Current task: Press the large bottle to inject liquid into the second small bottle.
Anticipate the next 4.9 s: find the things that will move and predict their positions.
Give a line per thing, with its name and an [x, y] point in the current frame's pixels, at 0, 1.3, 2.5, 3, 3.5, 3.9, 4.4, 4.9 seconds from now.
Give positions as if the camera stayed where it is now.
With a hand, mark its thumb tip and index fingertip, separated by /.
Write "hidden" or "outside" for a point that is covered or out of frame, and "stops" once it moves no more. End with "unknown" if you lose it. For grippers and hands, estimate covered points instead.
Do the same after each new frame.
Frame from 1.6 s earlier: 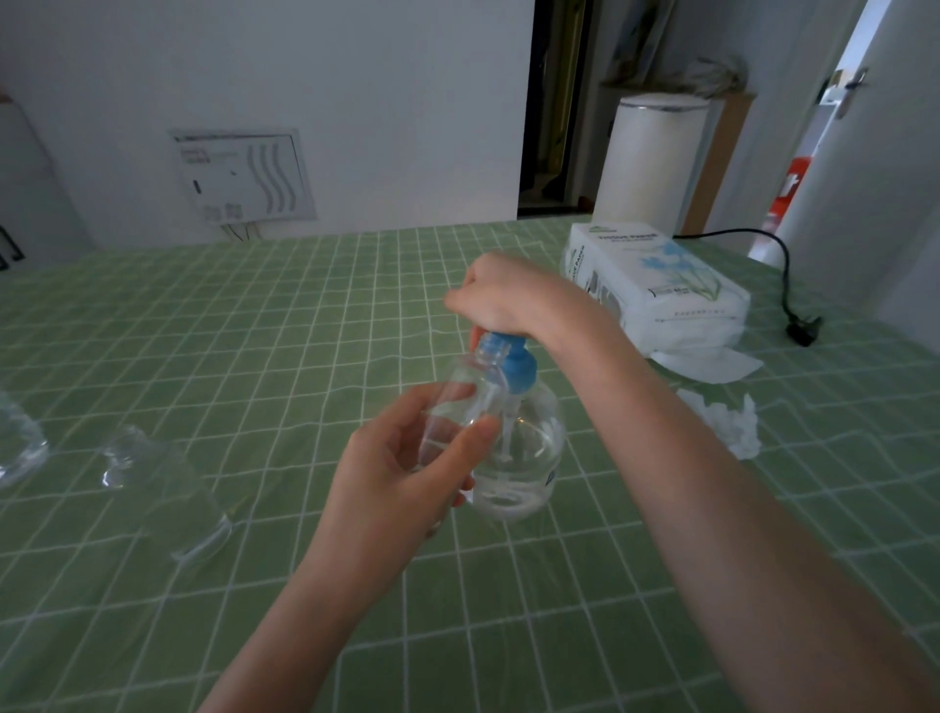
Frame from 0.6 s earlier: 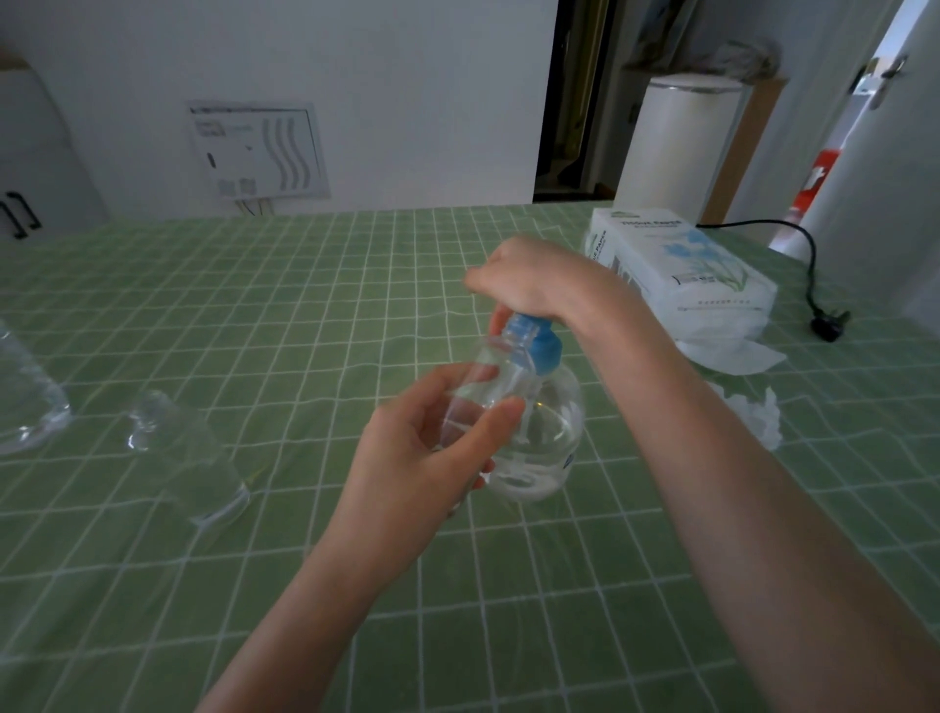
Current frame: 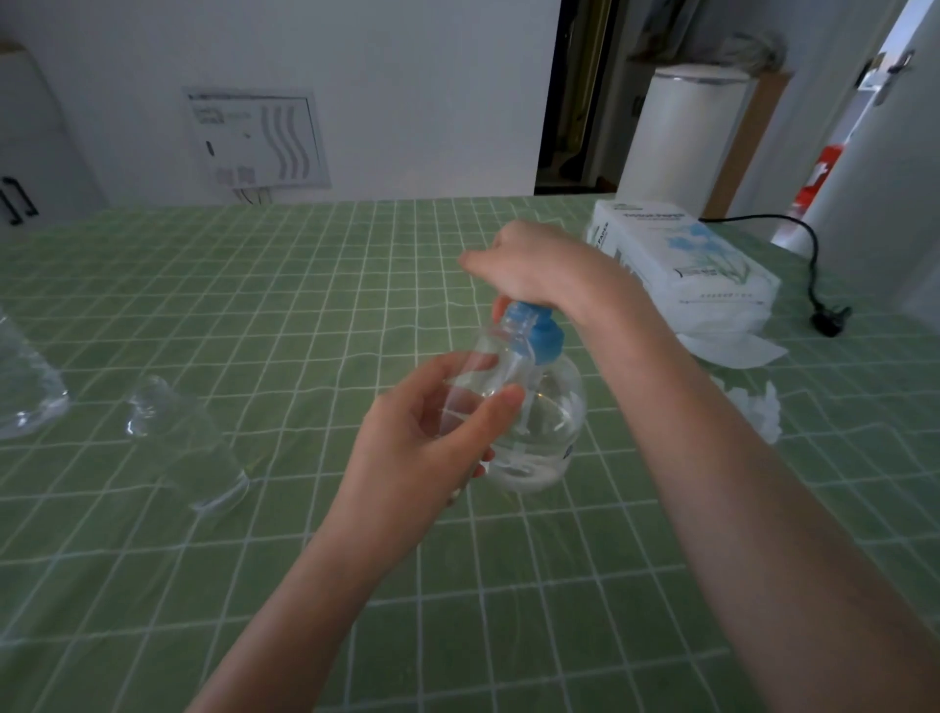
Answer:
left hand: [519, 401]/[516, 363] [525, 397]/[514, 365] [524, 412]/[518, 376] [524, 410]/[524, 382] [522, 407]/[522, 367] [525, 411]/[517, 372] [527, 409]/[527, 378] [524, 403]/[522, 365]
right hand: [461, 252]/[489, 291] [475, 267]/[491, 295] [470, 282]/[481, 304] [470, 282]/[479, 297] [468, 272]/[475, 289] [467, 284]/[478, 296] [472, 281]/[478, 294] [473, 268]/[479, 290]

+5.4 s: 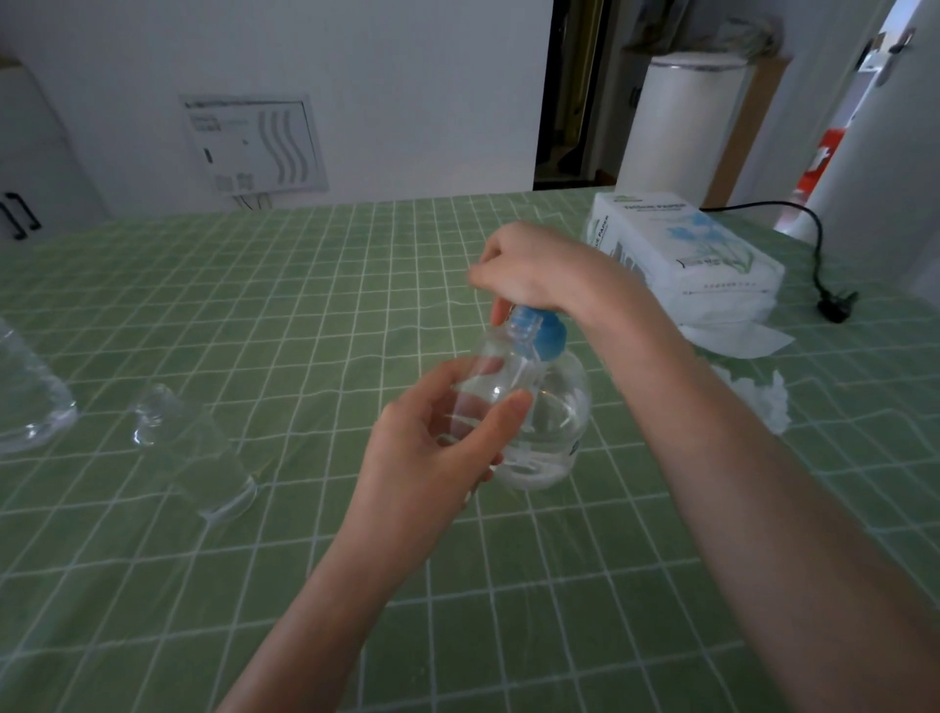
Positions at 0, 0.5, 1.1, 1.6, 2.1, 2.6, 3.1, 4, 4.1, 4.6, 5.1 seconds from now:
right hand: [471, 269]/[477, 279] [471, 281]/[479, 300] [466, 270]/[475, 282] [469, 260]/[475, 275] [473, 281]/[479, 300] [473, 268]/[488, 299] [471, 268]/[479, 284] [471, 260]/[474, 273] [471, 264]/[474, 274] [472, 258]/[480, 275] [472, 281]/[477, 292]

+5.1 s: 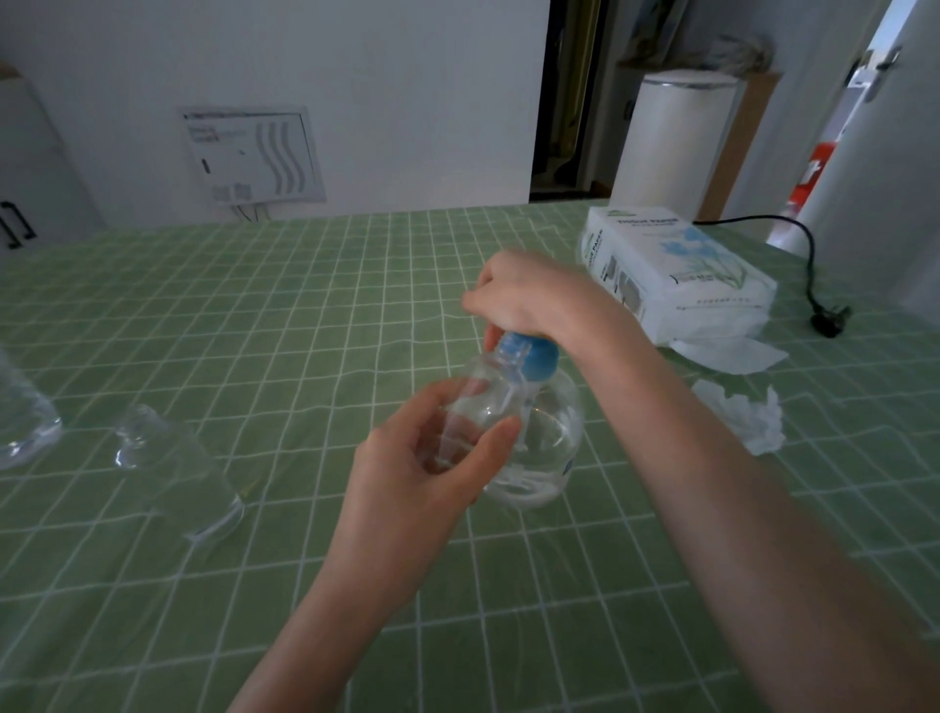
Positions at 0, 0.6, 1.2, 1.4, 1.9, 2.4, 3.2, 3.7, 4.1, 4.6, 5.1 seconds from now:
left hand: [520, 431]/[518, 396] [528, 430]/[529, 395] [528, 426]/[521, 384] [525, 432]/[521, 396] [524, 426]/[523, 386] [526, 428]/[522, 391] [525, 422]/[526, 385] [524, 433]/[521, 400] [528, 417]/[525, 378] [527, 419]/[523, 380] [526, 435]/[520, 397]
right hand: [464, 298]/[469, 309] [465, 292]/[469, 299] [465, 287]/[470, 301] [467, 294]/[469, 304] [462, 279]/[467, 294] [460, 296]/[468, 304] [459, 281]/[470, 293] [462, 298]/[471, 306] [458, 260]/[470, 278] [441, 249]/[467, 299] [445, 288]/[469, 297]

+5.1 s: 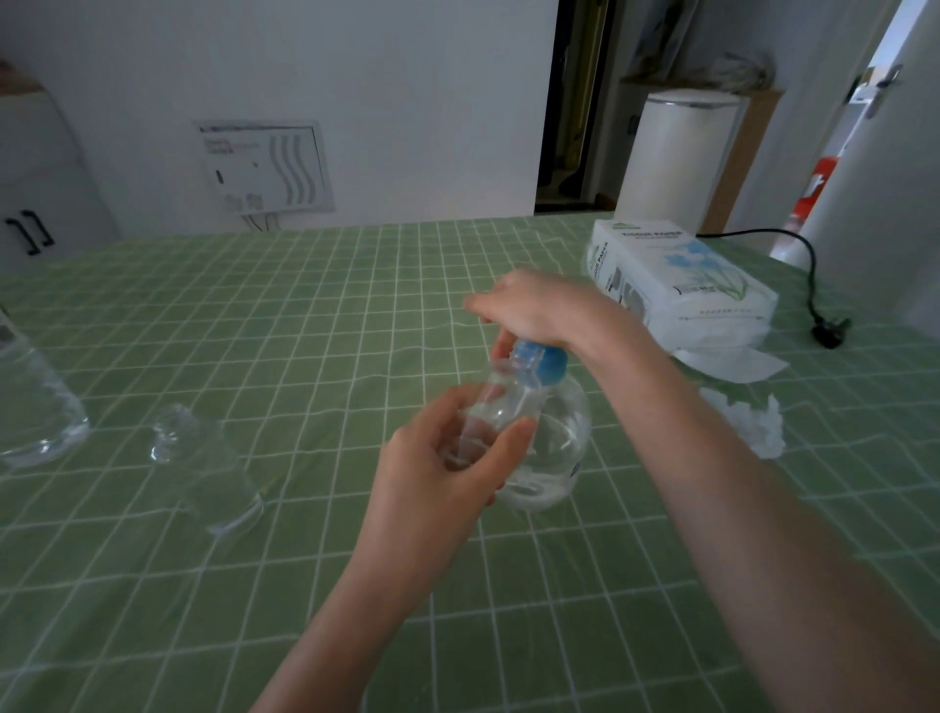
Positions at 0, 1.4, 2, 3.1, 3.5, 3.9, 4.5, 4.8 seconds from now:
right hand: [459, 297]/[480, 305] [460, 292]/[478, 303] [455, 284]/[482, 298] [458, 273]/[478, 298] [462, 295]/[476, 303] [462, 288]/[477, 304] [463, 305]/[479, 313] [458, 282]/[481, 303]

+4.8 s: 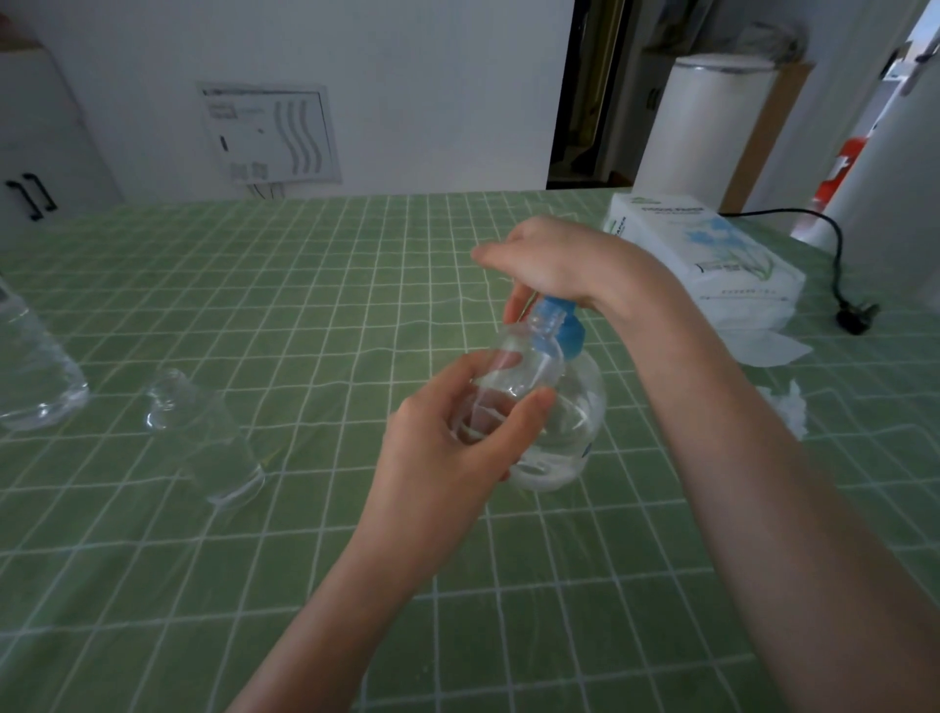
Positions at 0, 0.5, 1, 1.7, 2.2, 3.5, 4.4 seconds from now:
right hand: [470, 250]/[493, 274] [474, 263]/[492, 279] [478, 277]/[491, 293] [475, 274]/[488, 289] [480, 260]/[490, 278] [477, 270]/[489, 286] [470, 262]/[489, 282]

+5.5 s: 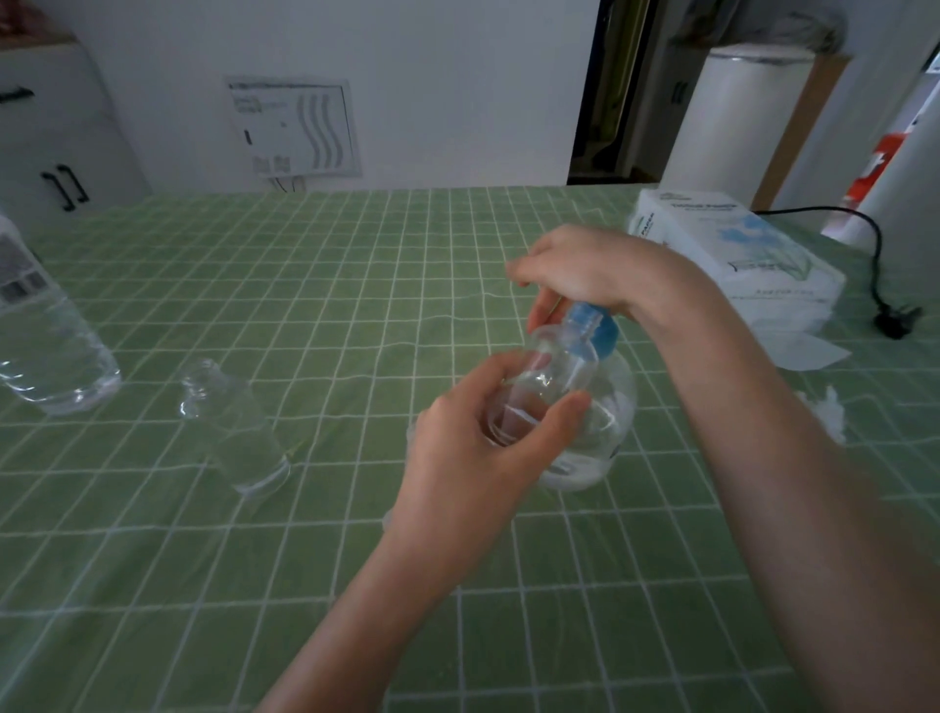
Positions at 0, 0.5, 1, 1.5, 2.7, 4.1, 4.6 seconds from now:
right hand: [504, 274]/[516, 291] [501, 259]/[515, 285] [501, 178]/[510, 258] [502, 237]/[512, 300] [506, 253]/[516, 285] [509, 272]/[514, 302] [507, 256]/[513, 276]

